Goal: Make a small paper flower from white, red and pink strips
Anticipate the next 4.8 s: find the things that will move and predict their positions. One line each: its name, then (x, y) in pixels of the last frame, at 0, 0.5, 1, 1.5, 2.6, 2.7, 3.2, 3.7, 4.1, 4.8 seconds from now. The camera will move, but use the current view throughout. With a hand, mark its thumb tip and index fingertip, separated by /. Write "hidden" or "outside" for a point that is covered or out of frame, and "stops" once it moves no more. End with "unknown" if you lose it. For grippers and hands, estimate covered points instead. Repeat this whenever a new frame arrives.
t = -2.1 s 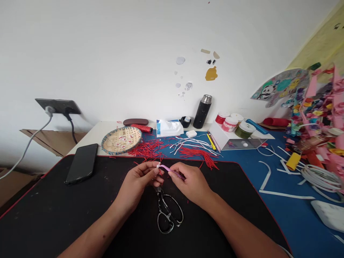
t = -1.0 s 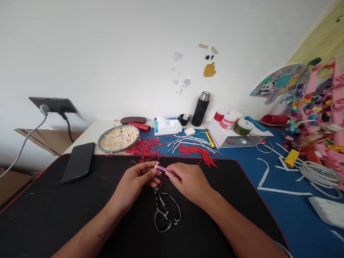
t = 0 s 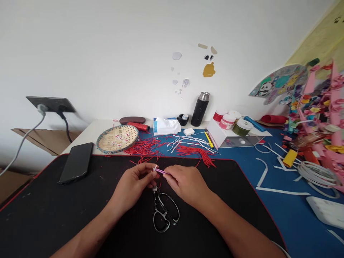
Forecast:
pink curved tweezers: (165, 173) (167, 183) (163, 188) (160, 189) (171, 166) (172, 166) (171, 167) (167, 165) (168, 167) (165, 169)
small red and white paper flower: (155, 168) (155, 167) (155, 166) (156, 166) (162, 174) (161, 177) (162, 176) (155, 165) stops
left hand: (160, 172)/(160, 169) (160, 170)/(159, 167) (160, 169)/(158, 165) (162, 169)/(159, 166) (167, 176)/(160, 172) (164, 173)/(162, 168) (166, 178)/(164, 183) (159, 168)/(157, 168) stops
right hand: (165, 175)/(167, 177) (160, 176)/(162, 182) (155, 175)/(160, 182) (154, 178)/(158, 183) (163, 167)/(164, 172) (164, 167)/(165, 172) (164, 170)/(161, 172) (165, 165)/(162, 169) stops

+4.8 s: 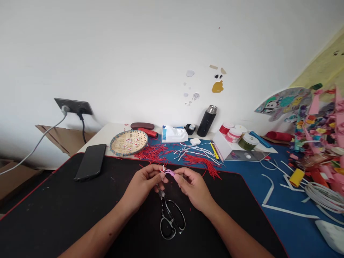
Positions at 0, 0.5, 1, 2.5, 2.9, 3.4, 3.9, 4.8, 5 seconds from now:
pink curved tweezers: (175, 176) (177, 176) (178, 176) (173, 194) (171, 195) (180, 170) (181, 175) stops
small red and white paper flower: (164, 169) (164, 171) (165, 172) (166, 172) (167, 172) (168, 172) (172, 181) stops
left hand: (169, 173)/(166, 172) (169, 175)/(167, 173) (170, 175)/(168, 174) (171, 175)/(168, 173) (171, 176)/(168, 172) (172, 175)/(168, 171) (176, 181)/(170, 181) (174, 179)/(173, 178) (176, 181)/(173, 185)
right hand: (174, 173)/(171, 177) (175, 174)/(172, 176) (176, 176)/(172, 177) (168, 178)/(164, 190) (166, 179)/(162, 191) (177, 170)/(173, 177) (174, 174)/(174, 180) stops

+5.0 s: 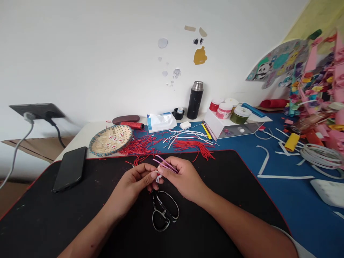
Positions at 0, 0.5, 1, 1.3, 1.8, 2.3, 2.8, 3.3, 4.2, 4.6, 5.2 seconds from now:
small red and white paper flower: (158, 176) (157, 171) (157, 172) (157, 172) (156, 172) (156, 169) (157, 170) (159, 173) stops
left hand: (161, 173)/(160, 177) (159, 170)/(156, 173) (155, 168)/(156, 175) (157, 167)/(157, 175) (156, 168)/(156, 175) (159, 173)/(155, 167) (161, 173)/(154, 170) (163, 175)/(156, 172) (162, 176)/(156, 171) (163, 175)/(157, 173) (156, 170)/(155, 176)

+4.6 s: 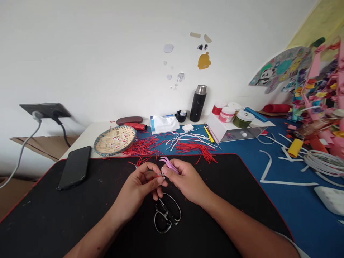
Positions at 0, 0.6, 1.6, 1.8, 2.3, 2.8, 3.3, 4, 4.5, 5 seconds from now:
small red and white paper flower: (162, 176) (162, 174) (161, 175) (161, 172) (162, 187) (162, 187) (159, 183) (159, 174) (159, 172) (161, 174)
left hand: (166, 177)/(160, 175) (160, 172)/(158, 177) (153, 171)/(156, 163) (159, 179)/(166, 177) (158, 173)/(162, 170) (161, 184)/(159, 187) (159, 173)/(158, 180) (162, 175)/(162, 168) (161, 173)/(157, 169) (163, 175)/(162, 173)
right hand: (162, 168)/(165, 175) (164, 166)/(168, 174) (163, 167)/(165, 174) (162, 167)/(165, 175) (162, 168)/(166, 175) (161, 171)/(164, 177) (160, 176)/(161, 179) (162, 171)/(165, 176) (162, 168)/(164, 174) (163, 167)/(167, 174)

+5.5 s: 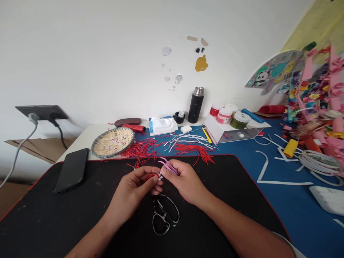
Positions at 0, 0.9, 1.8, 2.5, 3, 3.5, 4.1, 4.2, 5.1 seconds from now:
pink curved tweezers: (169, 166) (169, 166) (164, 166) (165, 170) (166, 170) (165, 174) stops
small red and white paper flower: (160, 176) (157, 171) (149, 167) (152, 169) (153, 170) (154, 171) (155, 174) stops
left hand: (162, 177)/(162, 173) (159, 174)/(157, 171) (155, 170)/(155, 166) (157, 174)/(158, 168) (157, 174)/(158, 167) (157, 175)/(159, 164) (157, 178)/(163, 168) stops
right hand: (161, 168)/(166, 176) (160, 166)/(162, 174) (160, 168)/(154, 168) (162, 171)/(154, 172) (162, 171)/(154, 172) (161, 175)/(155, 177) (164, 176)/(158, 172) (164, 176)/(158, 172) (163, 176)/(157, 176)

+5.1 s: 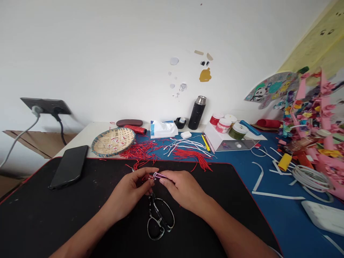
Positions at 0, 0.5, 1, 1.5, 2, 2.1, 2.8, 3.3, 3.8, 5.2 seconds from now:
pink curved tweezers: (163, 177) (162, 178) (162, 177) (167, 167) (167, 171) (168, 171) (164, 171) (163, 173) (163, 173) (167, 172)
left hand: (157, 180)/(161, 171) (157, 179)/(160, 171) (157, 180)/(160, 173) (156, 173)/(156, 169) (162, 182)/(160, 182) stops
right hand: (162, 179)/(155, 179) (159, 177)/(159, 192) (159, 178)/(158, 191) (163, 166)/(158, 174) (159, 174)/(160, 176) (160, 175)/(161, 178) (157, 176)/(163, 180) (157, 177)/(163, 182) (156, 178)/(162, 183) (159, 176)/(160, 178)

